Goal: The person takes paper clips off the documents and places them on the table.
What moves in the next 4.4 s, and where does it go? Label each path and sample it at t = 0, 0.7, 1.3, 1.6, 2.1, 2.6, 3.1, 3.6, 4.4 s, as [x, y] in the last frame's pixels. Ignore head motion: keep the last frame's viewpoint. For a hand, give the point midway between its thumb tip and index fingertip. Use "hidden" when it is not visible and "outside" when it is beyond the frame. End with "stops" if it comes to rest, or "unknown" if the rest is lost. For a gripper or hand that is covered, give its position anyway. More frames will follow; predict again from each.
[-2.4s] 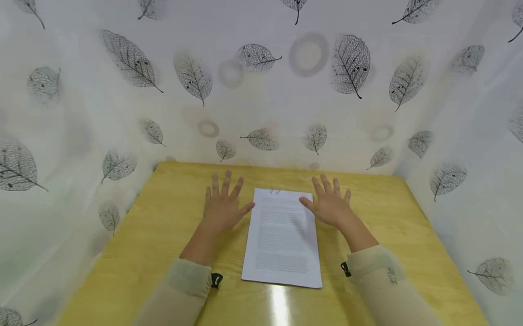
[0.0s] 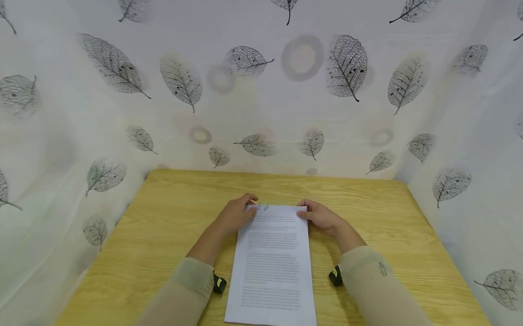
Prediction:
small paper clip: [259, 207] [260, 209] [258, 209] [255, 208] [250, 205] [241, 203] [234, 203] [229, 203] [223, 201]
left hand: [257, 204] [261, 209] [259, 209] [256, 208] [249, 207] [241, 204] [235, 204] [230, 205] [223, 201]

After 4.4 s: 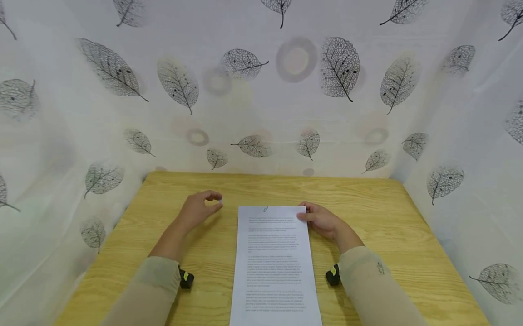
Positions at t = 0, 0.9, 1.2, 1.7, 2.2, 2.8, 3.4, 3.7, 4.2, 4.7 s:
small paper clip: [221, 201] [209, 198] stops
left hand: [221, 202] [211, 198] [209, 199] [208, 199] [208, 198] [199, 190] [229, 188] [246, 195] [265, 204] [268, 209]

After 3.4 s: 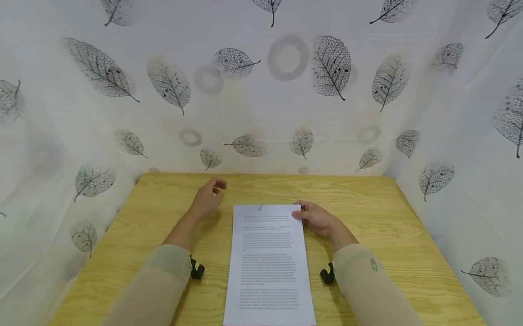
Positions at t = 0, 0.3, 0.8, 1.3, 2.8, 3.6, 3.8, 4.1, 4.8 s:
small paper clip: [261, 207] [260, 208] [260, 209] hidden [259, 210] [255, 212] [254, 212] [252, 211] [239, 208]
left hand: [223, 188] [241, 195] [259, 204] [263, 209] [259, 214] [254, 214] [254, 214] [251, 215] [238, 211]

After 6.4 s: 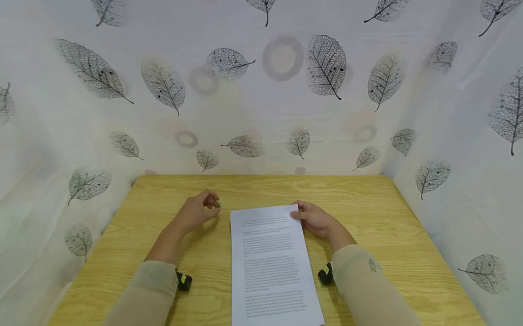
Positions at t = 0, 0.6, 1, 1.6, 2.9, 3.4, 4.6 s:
stack of printed documents: [270, 264] [270, 263] [270, 264] [270, 262] [270, 262] [270, 263] [269, 243]
small paper clip: [218, 205] [216, 205] [213, 205] [207, 203] [206, 202] hidden [204, 202]
left hand: [218, 206] [216, 206] [212, 207] [208, 204] [207, 203] [206, 197] [220, 213]
right hand: [289, 213] [289, 213] [289, 213] [289, 213] [289, 213] [289, 213] [292, 198]

